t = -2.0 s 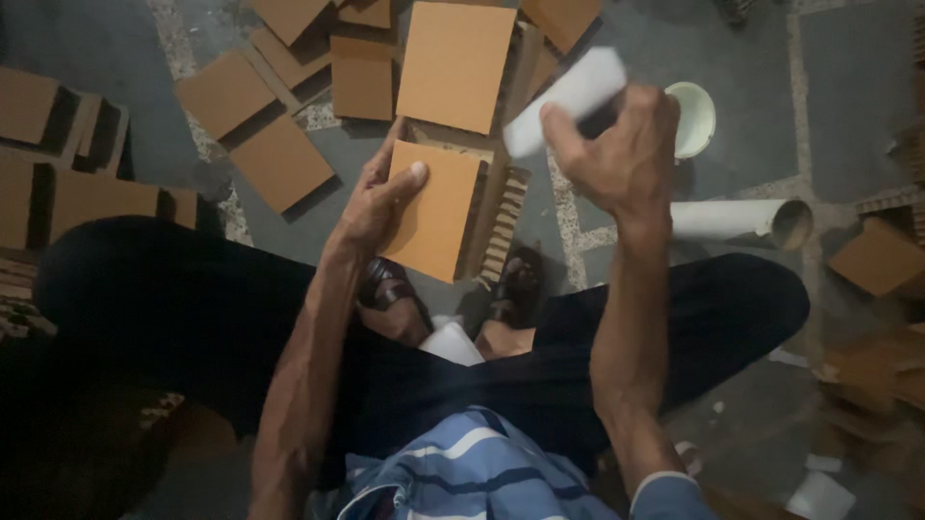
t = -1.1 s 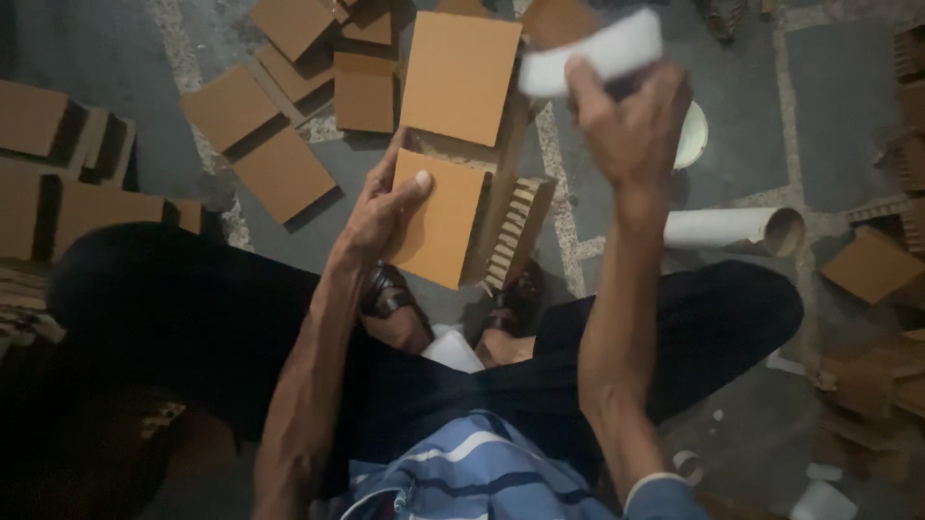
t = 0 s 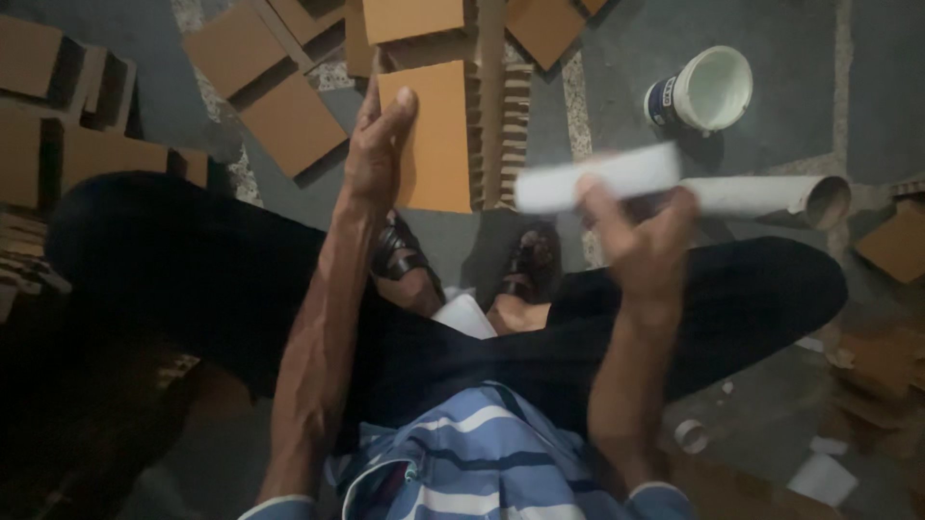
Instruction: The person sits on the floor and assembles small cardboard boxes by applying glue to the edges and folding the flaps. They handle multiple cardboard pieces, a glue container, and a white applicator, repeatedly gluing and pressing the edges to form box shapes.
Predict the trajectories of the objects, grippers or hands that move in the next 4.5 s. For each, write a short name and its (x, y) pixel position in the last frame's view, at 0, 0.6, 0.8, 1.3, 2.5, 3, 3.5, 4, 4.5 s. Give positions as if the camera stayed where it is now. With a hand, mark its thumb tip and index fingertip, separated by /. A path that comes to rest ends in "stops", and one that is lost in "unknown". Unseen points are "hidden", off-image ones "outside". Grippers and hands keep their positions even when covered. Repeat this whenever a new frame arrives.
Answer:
white foam glue applicator: (597, 178) (578, 177) (571, 93) (799, 48) (737, 84) (583, 119) (527, 98) (579, 125) (570, 102)
three-panel honeycomb cardboard piece: (441, 72) (439, 66) (447, 71) (450, 69) (500, 99) (495, 103) (509, 135) (505, 118) (525, 140)
left hand: (413, 109)/(398, 47) (413, 101)/(403, 47) (426, 110)/(397, 47) (433, 106)/(415, 71) (481, 135)/(464, 111) (480, 145)/(472, 121) (492, 168)/(486, 140) (490, 167)/(483, 137) (497, 179)/(491, 153)
right hand: (580, 182)/(583, 170) (570, 182)/(569, 173) (559, 106)/(571, 96) (779, 58)/(789, 62) (749, 87)/(737, 82) (571, 132)/(582, 102) (517, 112)/(527, 80) (558, 128)/(570, 106) (549, 113)/(566, 86)

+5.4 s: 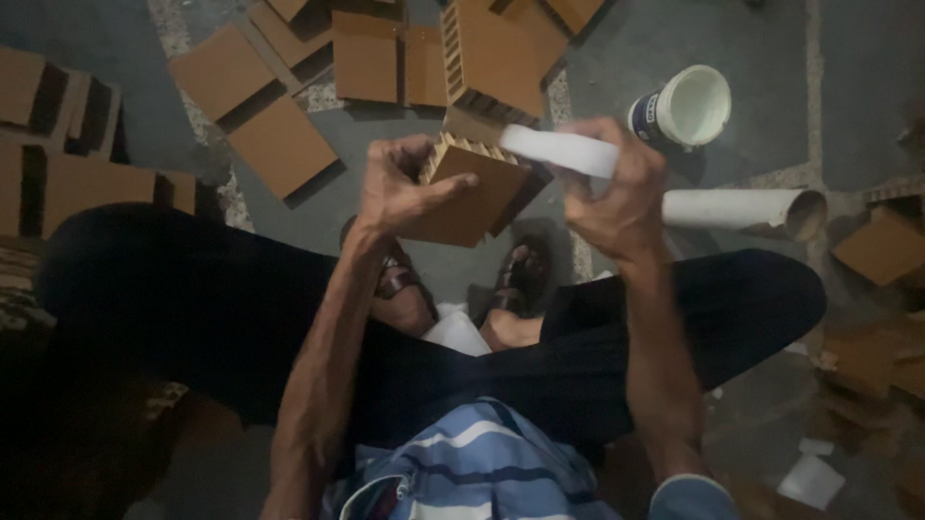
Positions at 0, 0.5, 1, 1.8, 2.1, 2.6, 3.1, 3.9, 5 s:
white foam glue applicator: (559, 150) (583, 157) (557, 238) (758, 107) (719, 94) (763, 81) (626, 147) (527, 196) (507, 171)
three-panel honeycomb cardboard piece: (486, 133) (476, 120) (475, 111) (465, 182) (470, 181) (490, 162) (507, 175) (490, 174) (495, 167)
left hand: (472, 180)/(462, 156) (458, 163)/(454, 142) (451, 149)/(452, 138) (437, 202)/(434, 202) (446, 209)/(440, 208) (475, 203)/(469, 204) (481, 208)/(440, 207) (438, 199)/(420, 202) (460, 211)/(440, 206)
right hand: (555, 158)/(569, 137) (570, 174)/(594, 159) (545, 251)/(546, 243) (746, 101)/(763, 105) (710, 96)/(728, 99) (766, 78)/(766, 97) (645, 151)/(638, 148) (524, 193)/(534, 192) (496, 170)/(505, 167)

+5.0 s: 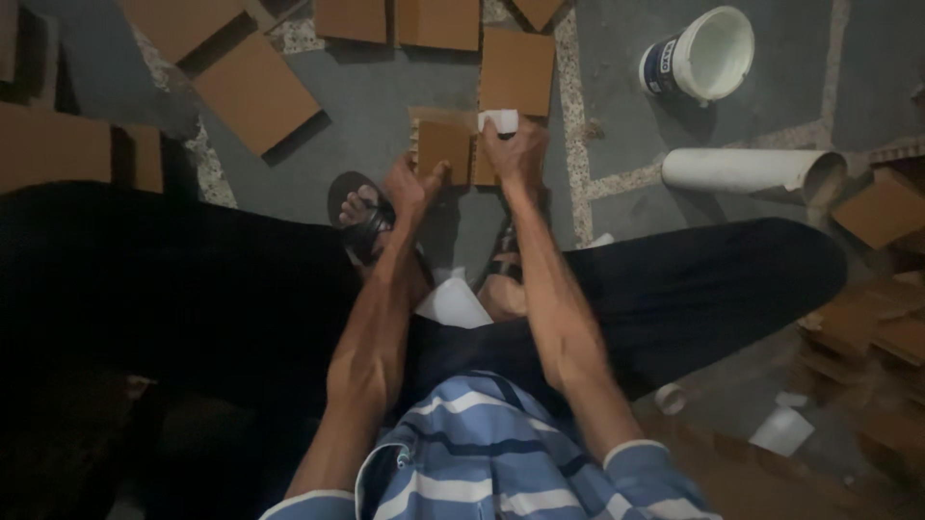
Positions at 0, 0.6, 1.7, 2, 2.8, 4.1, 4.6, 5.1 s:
white foam glue applicator: (499, 121) (494, 176) (493, 65) (489, 30) (554, 97) (474, 102) (487, 164) (477, 107)
three-panel honeycomb cardboard piece: (484, 116) (489, 124) (482, 137) (479, 135) (461, 130) (440, 114) stops
left hand: (445, 163)/(423, 157) (448, 165)/(422, 157) (451, 180)/(443, 165) (451, 176)/(442, 163) (393, 116)/(392, 109) (430, 193)/(434, 182) (430, 182)/(433, 174) (431, 182)/(432, 175)
right hand: (487, 120)/(496, 117) (484, 180)/(499, 183) (485, 64)/(493, 69) (481, 28)/(489, 30) (537, 102)/(545, 106) (465, 101)/(472, 98) (476, 167)/(490, 165) (468, 111)/(480, 112)

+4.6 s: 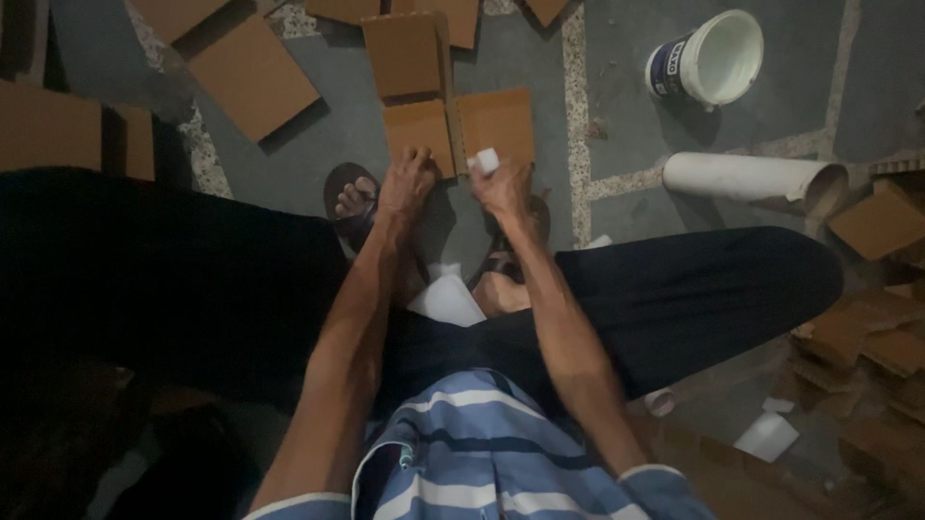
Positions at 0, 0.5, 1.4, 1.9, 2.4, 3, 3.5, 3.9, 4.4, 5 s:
white foam glue applicator: (484, 160) (477, 101) (481, 110) (494, 165) (525, 142) (552, 131) (552, 134) (554, 139) (551, 149) (560, 139)
three-panel honeycomb cardboard piece: (441, 107) (441, 107) (441, 107) (441, 107) (430, 90) (438, 80) (441, 70) outside outside outside
left hand: (425, 175)/(428, 168) (425, 176)/(427, 169) (423, 174)/(426, 166) (411, 146)/(410, 137) (393, 45)/(359, 28) (379, 33)/(382, 41) (383, 39)/(380, 51) outside outside outside
right hand: (473, 163)/(487, 161) (467, 105)/(480, 107) (468, 114)/(481, 112) (482, 171)/(504, 164) (508, 143)/(533, 144) (534, 129)/(556, 121) (535, 132)/(555, 122) (534, 138)/(559, 135) (534, 147)/(561, 135) (556, 137)/(576, 128)

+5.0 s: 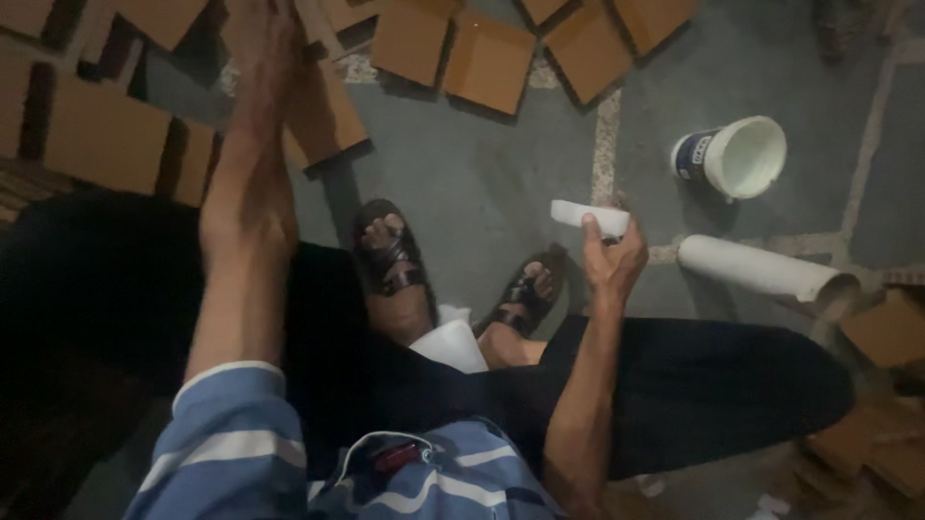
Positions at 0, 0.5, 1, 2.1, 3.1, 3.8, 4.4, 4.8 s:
white foam glue applicator: (591, 218) (764, 196) (773, 177) (629, 189) (604, 158) (617, 158) (651, 152) (572, 283)
three-panel honeycomb cardboard piece: (311, 79) (340, 55) (383, 42) (515, 140) (499, 165) (528, 176) (542, 196) (530, 211)
left hand: (287, 16)/outside (323, 38)/outside (284, 64)/(285, 26) (433, 142)/(365, 42) (442, 176)/(438, 115) (472, 189)/(453, 109) (487, 195)/(470, 123) (478, 165)/(467, 108)
right hand: (588, 216)/(607, 211) (768, 196)/(787, 205) (765, 176)/(781, 183) (648, 196)/(649, 191) (576, 172)/(591, 171) (588, 167)/(607, 159) (624, 147)/(637, 146) (549, 278)/(554, 272)

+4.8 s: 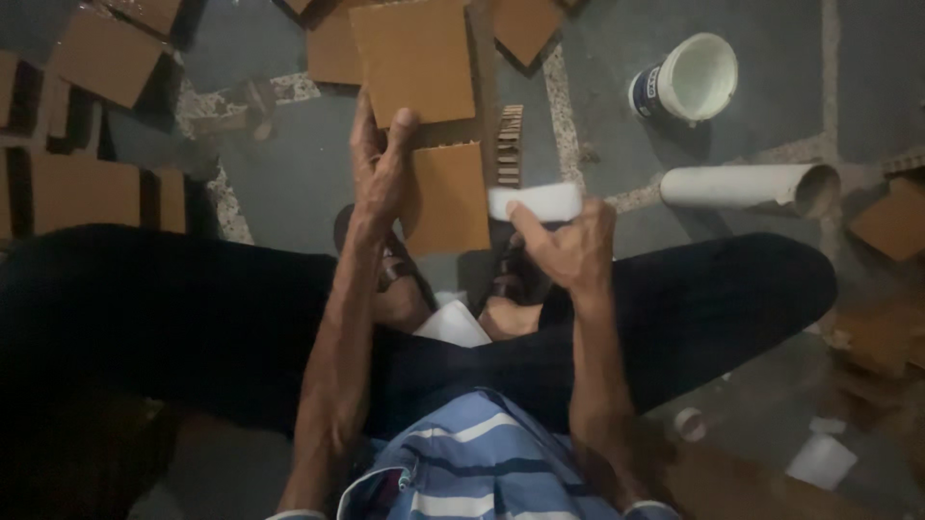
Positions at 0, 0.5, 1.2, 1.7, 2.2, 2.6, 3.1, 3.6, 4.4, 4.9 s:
white foam glue applicator: (535, 204) (554, 100) (731, 57) (723, 77) (566, 126) (550, 32) (563, 101) (590, 114) (562, 185) (547, 224)
three-panel honeycomb cardboard piece: (445, 136) (455, 151) (466, 156) (470, 153) (448, 162) (454, 168) (452, 168) (467, 181) (461, 174) (452, 171)
left hand: (410, 117)/(390, 69) (427, 130)/(404, 81) (434, 133)/(426, 101) (445, 130)/(433, 98) (422, 139)/(403, 101) (426, 147)/(410, 102) (427, 138)/(412, 95) (450, 153)/(427, 100) (434, 148)/(426, 102) (426, 146)/(418, 101)
right hand: (510, 205)/(518, 200) (527, 103)/(549, 103) (718, 57)/(740, 68) (744, 63)/(743, 75) (551, 134)/(564, 128) (527, 49)/(547, 43) (542, 104)/(560, 110) (569, 126)/(581, 123) (543, 191)/(554, 186) (527, 228)/(542, 223)

